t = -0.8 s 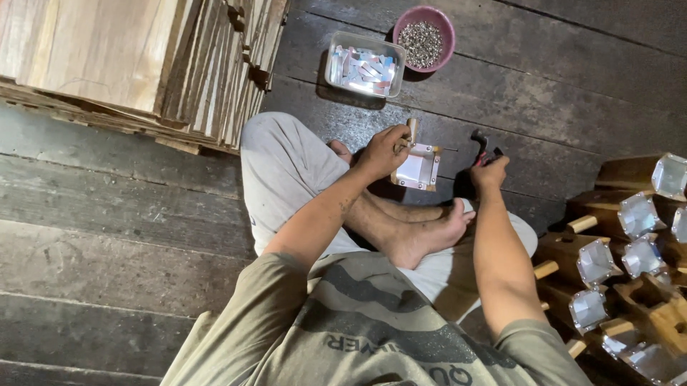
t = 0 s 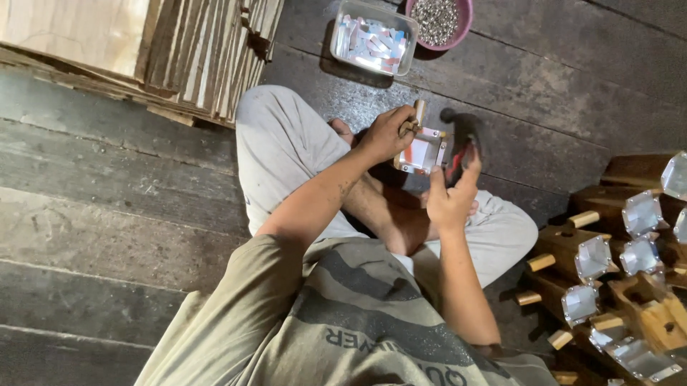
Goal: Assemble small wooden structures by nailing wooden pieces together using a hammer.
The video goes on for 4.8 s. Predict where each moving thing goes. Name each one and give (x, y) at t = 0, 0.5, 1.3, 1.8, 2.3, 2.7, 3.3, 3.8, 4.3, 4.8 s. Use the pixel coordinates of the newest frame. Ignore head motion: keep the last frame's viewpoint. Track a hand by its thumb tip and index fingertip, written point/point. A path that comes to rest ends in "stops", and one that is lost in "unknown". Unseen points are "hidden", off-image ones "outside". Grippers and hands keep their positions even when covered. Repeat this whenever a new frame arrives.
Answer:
wooden box structure with metal-lined end and peg: (421, 151) (417, 151) (421, 149) (417, 149) (414, 138) (408, 133) stops
claw hammer with red and black handle: (462, 145) (446, 149) (465, 148) (490, 160) (487, 158) (486, 153) (489, 154) (486, 154) stops
small metal strip: hidden hidden hidden hidden hidden hidden hidden hidden (358, 18) (379, 39)
left hand: (411, 133)/(414, 119) (412, 135)/(412, 119) (414, 136)/(414, 118) (421, 128)/(421, 123) (415, 123)/(431, 108) (399, 69)/(412, 58) (368, 39)/(390, 26) (353, 29)/(358, 0) (360, 18)/(362, 15) (383, 41)/(382, 39)
right hand: (431, 166)/(460, 139) (422, 171)/(450, 147) (439, 165)/(465, 140) (483, 152)/(497, 152) (478, 151)/(492, 152) (472, 153)/(491, 154) (474, 151)/(491, 150) (475, 153)/(492, 149) (476, 150)/(483, 151) (477, 151)/(486, 151)

